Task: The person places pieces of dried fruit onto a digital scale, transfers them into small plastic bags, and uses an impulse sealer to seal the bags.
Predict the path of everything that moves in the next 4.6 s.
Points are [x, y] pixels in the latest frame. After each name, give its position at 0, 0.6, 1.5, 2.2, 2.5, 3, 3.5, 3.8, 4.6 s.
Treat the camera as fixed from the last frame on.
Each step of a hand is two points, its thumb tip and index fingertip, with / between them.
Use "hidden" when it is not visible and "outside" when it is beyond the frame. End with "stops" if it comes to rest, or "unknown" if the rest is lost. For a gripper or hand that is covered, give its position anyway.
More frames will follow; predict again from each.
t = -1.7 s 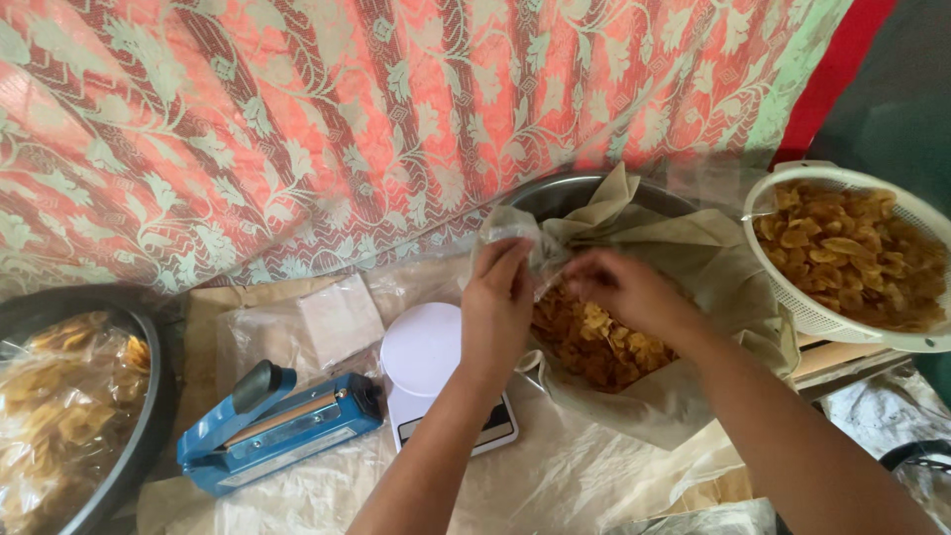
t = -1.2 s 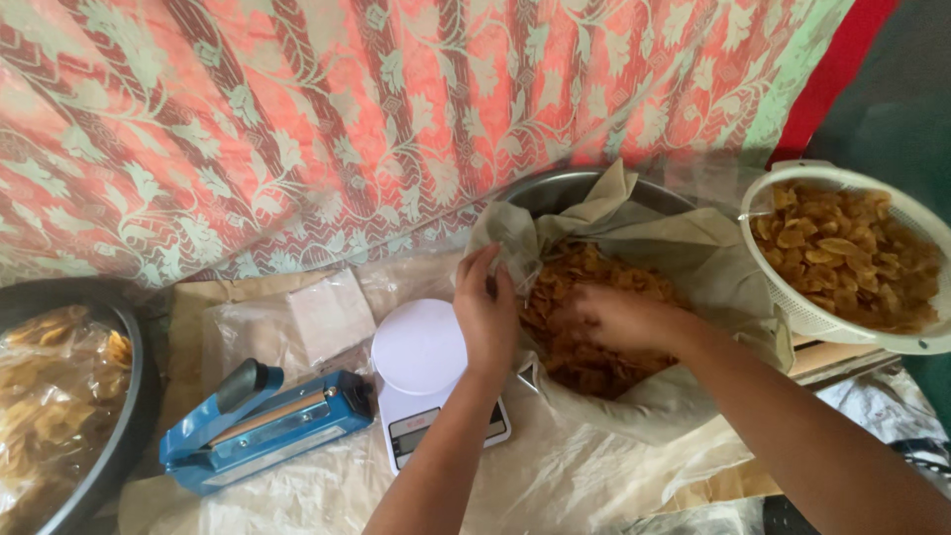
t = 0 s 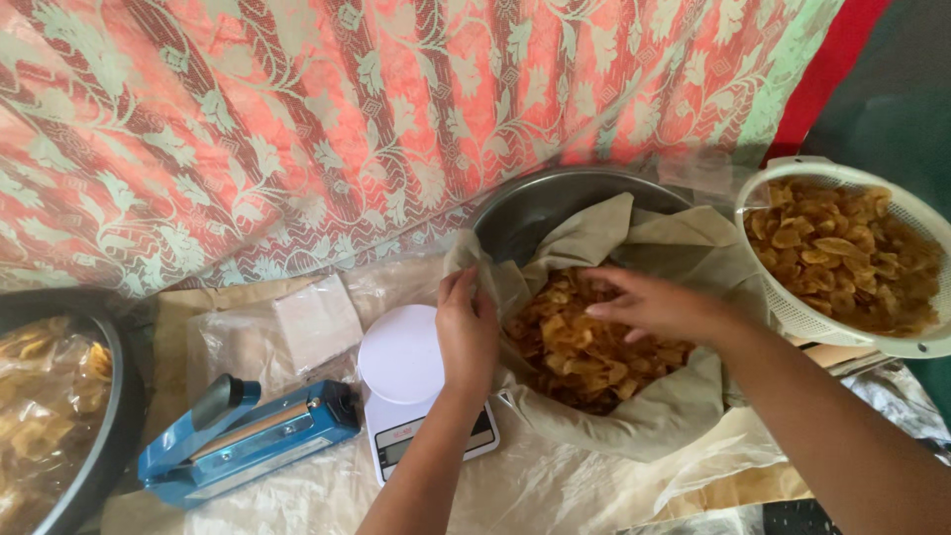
small clear plastic bag: [499, 290] [494, 288] [550, 303] [540, 305] [554, 300] [551, 290] [523, 279] [514, 274] [510, 285]
left hand: [478, 294]/[474, 268] [474, 292]/[470, 269] [534, 303]/[536, 276] [523, 310]/[523, 281] [533, 308]/[537, 279] [529, 293]/[529, 261] [501, 287]/[497, 253] [490, 279]/[484, 246] [487, 287]/[485, 256]
right hand: [592, 312]/[588, 279] [594, 341]/[578, 302] [557, 295]/[563, 279] [614, 307]/[619, 300] [574, 291]/[579, 271] [624, 379]/[611, 328] [618, 393]/[604, 335] [588, 333]/[588, 288] [598, 291]/[595, 291]

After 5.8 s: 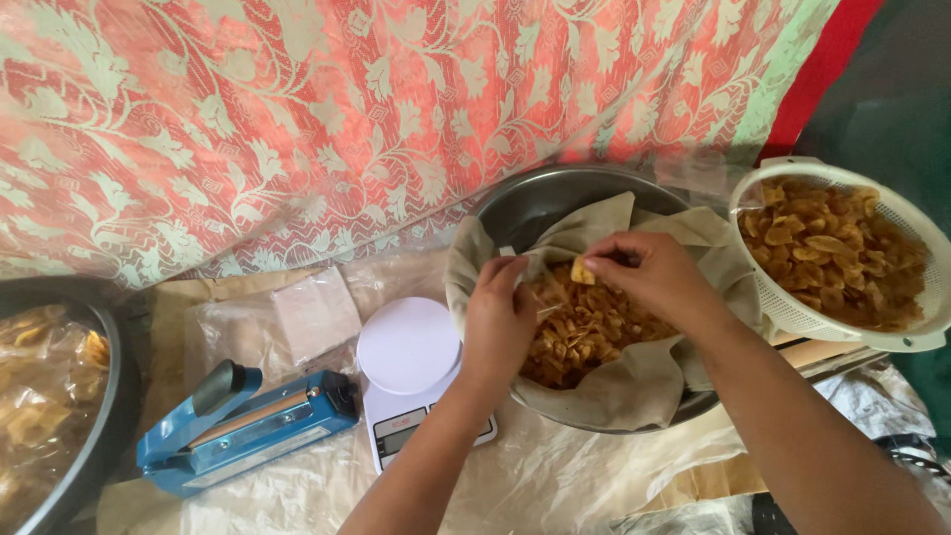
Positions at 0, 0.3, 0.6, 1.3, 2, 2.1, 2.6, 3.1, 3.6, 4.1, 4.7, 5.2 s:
small clear plastic bag: [539, 288] [537, 278] [508, 259] [494, 264] [532, 287] [535, 289] [511, 263] [530, 288] [510, 274] [515, 269] [531, 279] [518, 276]
left hand: [521, 287]/[527, 260] [516, 276]/[521, 248] [487, 258]/[488, 230] [470, 263]/[470, 231] [508, 282]/[514, 253] [514, 285]/[521, 256] [493, 266]/[496, 234] [511, 284]/[518, 255] [492, 272]/[497, 242] [495, 269]/[500, 240] [514, 281]/[520, 253] [496, 277]/[503, 247]
right hand: [587, 271]/[586, 265] [566, 256]/[566, 241] [549, 359]/[537, 338] [562, 307]/[562, 294] [553, 276]/[554, 266] [546, 271]/[545, 258] [561, 350]/[556, 335] [559, 283]/[565, 272] [591, 350]/[572, 330] [598, 315]/[588, 298] [559, 268]/[562, 252] [571, 297]/[567, 279]

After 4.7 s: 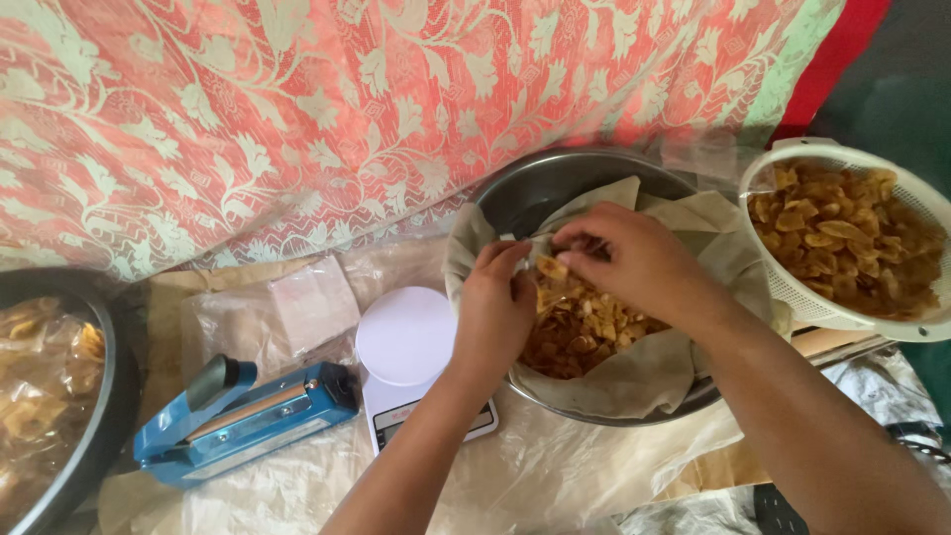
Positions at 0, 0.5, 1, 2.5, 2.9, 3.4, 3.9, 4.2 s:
small clear plastic bag: [539, 273] [526, 270] [544, 289] [520, 267] [542, 292] [536, 280] [530, 272] [547, 285]
left hand: [521, 275]/[528, 246] [503, 271]/[510, 240] [528, 278]/[533, 253] [497, 265]/[504, 231] [520, 286]/[531, 256] [512, 284]/[524, 246] [509, 276]/[516, 238] [535, 287]/[546, 251]
right hand: [568, 262]/[572, 245] [579, 290]/[574, 271] [551, 271]/[551, 252] [547, 308]/[546, 293] [579, 278]/[574, 273] [552, 273]/[549, 254] [576, 272]/[579, 261] [550, 274]/[545, 250]

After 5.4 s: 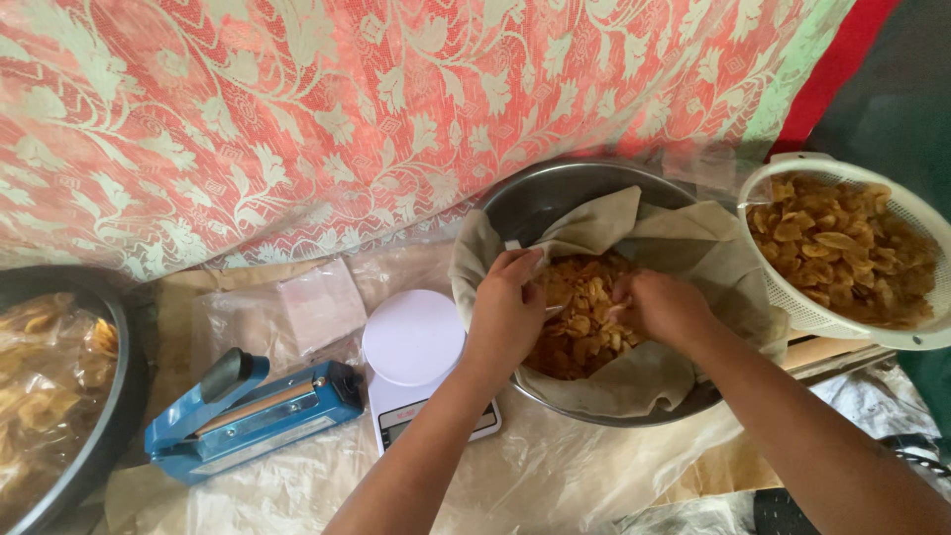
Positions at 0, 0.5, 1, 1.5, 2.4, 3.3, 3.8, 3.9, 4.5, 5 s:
small clear plastic bag: [548, 288] [563, 298] [528, 272] [534, 279] [527, 277] [530, 280] [553, 298] [559, 296] [525, 271] [529, 281]
left hand: [531, 286]/[540, 251] [546, 301]/[559, 262] [508, 274]/[514, 234] [512, 278]/[521, 241] [507, 278]/[514, 239] [508, 281]/[515, 243] [534, 300]/[545, 264] [538, 300]/[549, 262] [505, 276]/[509, 233] [508, 281]/[516, 242]
right hand: [612, 313]/[621, 297] [570, 276]/[573, 261] [579, 354]/[549, 339] [565, 363]/[543, 346] [619, 276]/[604, 266] [612, 330]/[602, 318] [595, 284]/[596, 279] [578, 278]/[578, 268] [564, 352]/[552, 337] [617, 288]/[605, 280]

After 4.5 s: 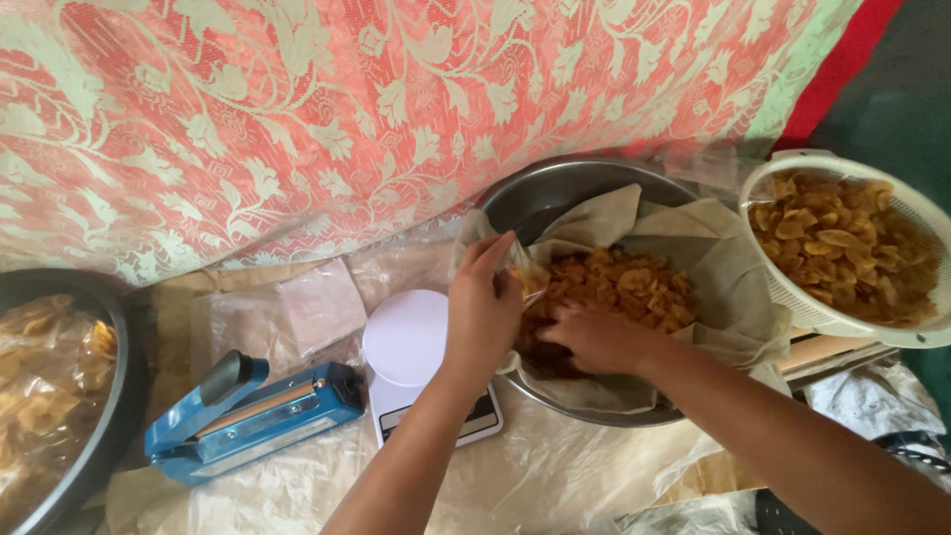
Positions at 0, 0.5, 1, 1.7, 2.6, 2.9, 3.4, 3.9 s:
small clear plastic bag: [526, 272] [530, 282] [538, 293] [529, 281] [528, 288] [528, 289] [518, 286] [518, 285]
left hand: [506, 277]/[510, 234] [509, 283]/[517, 243] [519, 295]/[526, 258] [509, 284]/[515, 246] [511, 294]/[515, 252] [508, 293]/[513, 250] [502, 290]/[504, 249] [499, 287]/[501, 246]
right hand: [565, 352]/[553, 337] [619, 288]/[606, 280] [592, 279]/[598, 272] [580, 321]/[579, 309] [579, 289]/[577, 278] [601, 303]/[600, 293] [631, 333]/[609, 304] [602, 307]/[599, 307]

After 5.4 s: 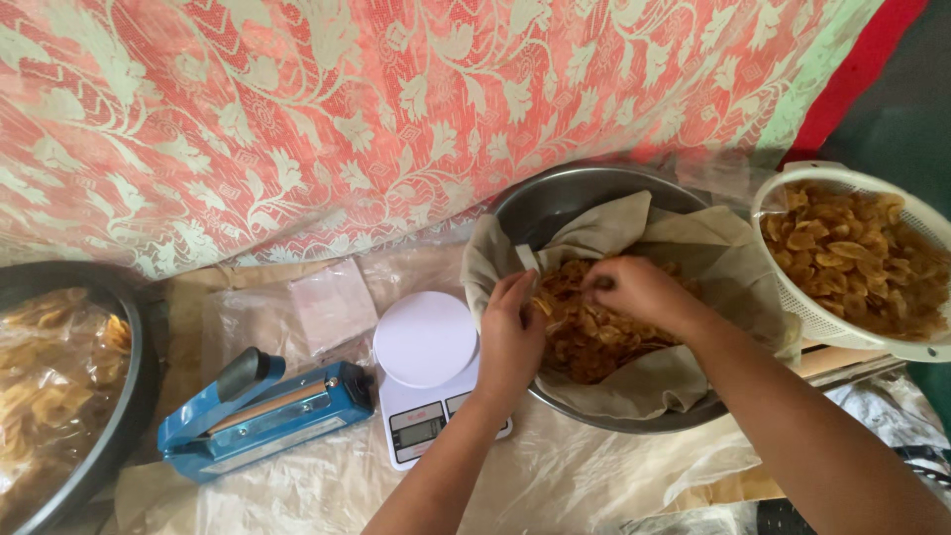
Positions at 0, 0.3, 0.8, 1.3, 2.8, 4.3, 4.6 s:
dried banana chip: hidden hidden hidden hidden hidden [568, 284] [541, 303]
right hand: [590, 296]/[584, 287] [556, 279]/[553, 264] [586, 316]/[585, 303] [552, 282]/[551, 264] [609, 285]/[580, 275] [571, 282]/[576, 274] [579, 268]/[584, 259]

